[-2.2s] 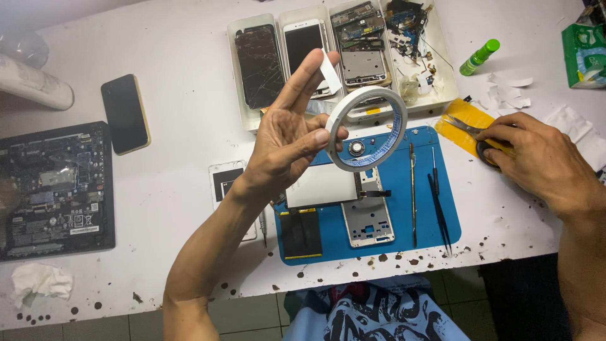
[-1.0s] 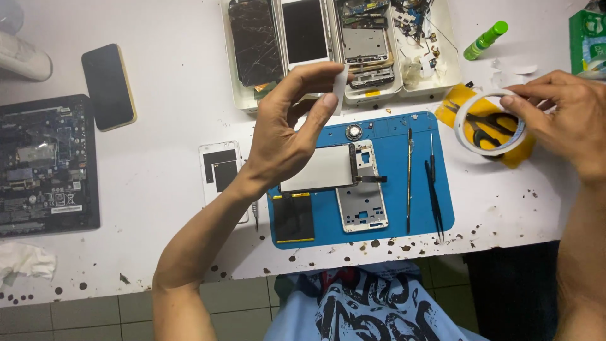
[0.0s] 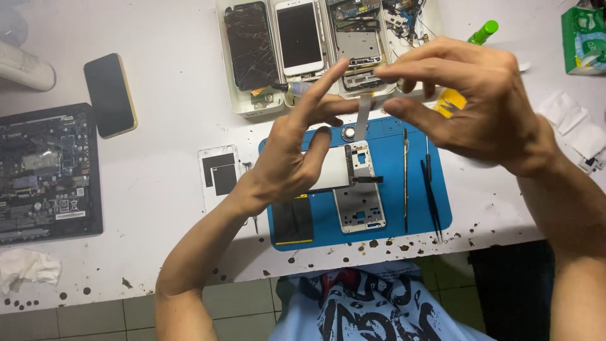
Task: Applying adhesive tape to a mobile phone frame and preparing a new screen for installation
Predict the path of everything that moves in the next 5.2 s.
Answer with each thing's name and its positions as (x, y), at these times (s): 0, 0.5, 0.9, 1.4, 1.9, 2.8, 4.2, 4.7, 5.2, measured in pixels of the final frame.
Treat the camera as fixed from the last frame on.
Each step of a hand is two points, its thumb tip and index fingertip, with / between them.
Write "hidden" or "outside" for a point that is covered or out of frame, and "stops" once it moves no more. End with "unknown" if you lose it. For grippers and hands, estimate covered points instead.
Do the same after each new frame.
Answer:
white tape roll: (483, 128) (476, 124) (466, 117) stops
short white tape strip: (363, 117) (366, 129) (369, 140) (395, 121) (383, 106) (356, 120) (341, 125) (330, 123) (334, 120)
phone screen with white backing and flex cable: (320, 170) (320, 170) (319, 168) (314, 155) (328, 138) (328, 136) (307, 74) stops
left hand: (327, 133)/(336, 62) (316, 133)/(311, 54) (325, 189)/(331, 140) (318, 148)/(312, 136) (315, 97)/(327, 109) (309, 98)/(309, 123) (301, 102)/(279, 56) (308, 126)/(279, 53) (312, 126)/(278, 54)
right hand: (386, 109)/(383, 71) (362, 133)/(364, 135) (378, 138)/(381, 130) (392, 121)/(386, 107) (394, 99)/(386, 38) (356, 139)/(346, 95) (348, 143)/(335, 96) (339, 139)/(329, 99) (342, 133)/(337, 98)

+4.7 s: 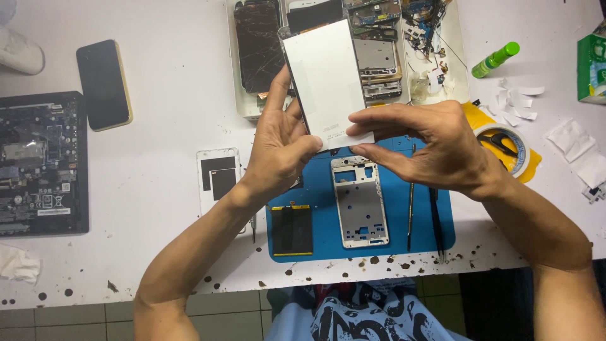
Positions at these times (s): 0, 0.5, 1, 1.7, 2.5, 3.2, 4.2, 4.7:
left hand: (322, 140)/(296, 60) (327, 141)/(296, 61) (328, 143)/(298, 62) (330, 144)/(298, 63) (333, 137)/(296, 62) (333, 138)/(299, 62) (338, 141)/(302, 62) (342, 145)/(304, 65)
right hand: (356, 159)/(351, 117) (360, 153)/(359, 116) (354, 155)/(351, 121) (354, 156)/(351, 120) (358, 137)/(365, 97) (357, 133)/(366, 91) (358, 146)/(356, 99) (347, 150)/(357, 99)

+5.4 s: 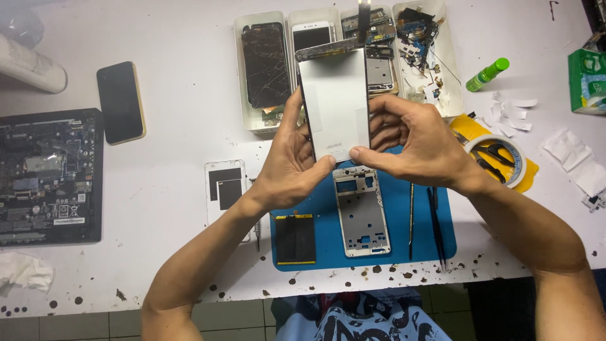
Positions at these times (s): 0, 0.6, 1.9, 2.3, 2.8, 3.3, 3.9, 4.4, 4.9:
short white tape strip: (341, 154) (348, 173) (281, 88) (318, 31) (315, 29) (324, 30) (329, 33) (326, 38) (304, 88)
phone screen with white backing and flex cable: (335, 103) (363, 126) (325, 114) (335, 71) (330, 71) (334, 77) (338, 77) (335, 81) (315, 122)
left hand: (336, 157)/(305, 85) (347, 167)/(341, 109) (280, 91)/(269, 77) (326, 129)/(320, 97) (320, 127)/(313, 89) (313, 126)/(312, 91) (320, 133)/(321, 90) (321, 140)/(320, 96) (288, 98)/(288, 91)
right hand: (353, 159)/(355, 119) (423, 81)/(392, 76) (363, 151)/(354, 124) (356, 136)/(350, 103) (357, 144)/(347, 110) (357, 139)/(344, 116) (357, 132)/(349, 124) (351, 137)/(347, 130) (337, 166)/(337, 159)

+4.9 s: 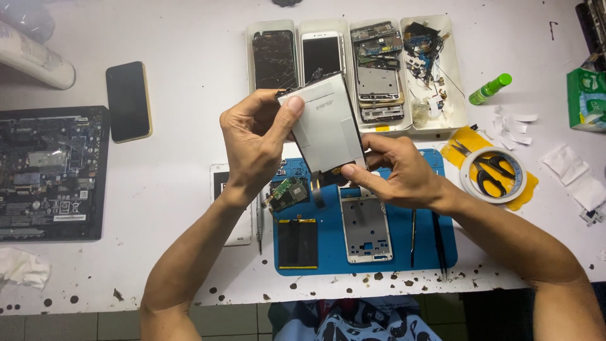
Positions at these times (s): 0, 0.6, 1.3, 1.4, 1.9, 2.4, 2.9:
short white tape strip: (315, 94) (355, 137) (354, 154) (354, 158) (364, 149) (366, 150) (350, 140)
phone screen with white backing and flex cable: (325, 128) (359, 174) (356, 194) (359, 199) (366, 184) (367, 188) (354, 175)
left hand: (300, 103)/(300, 97) (339, 135)/(348, 139) (342, 150)/(355, 150) (339, 154)/(353, 153) (347, 175)/(350, 156) (348, 161)/(354, 166) (339, 178)/(337, 154)
right hand: (344, 171)/(345, 164) (366, 132)/(364, 146) (359, 142)/(354, 164) (366, 147)/(359, 169) (377, 186)/(367, 161) (381, 177)/(368, 170) (392, 222)/(374, 148)

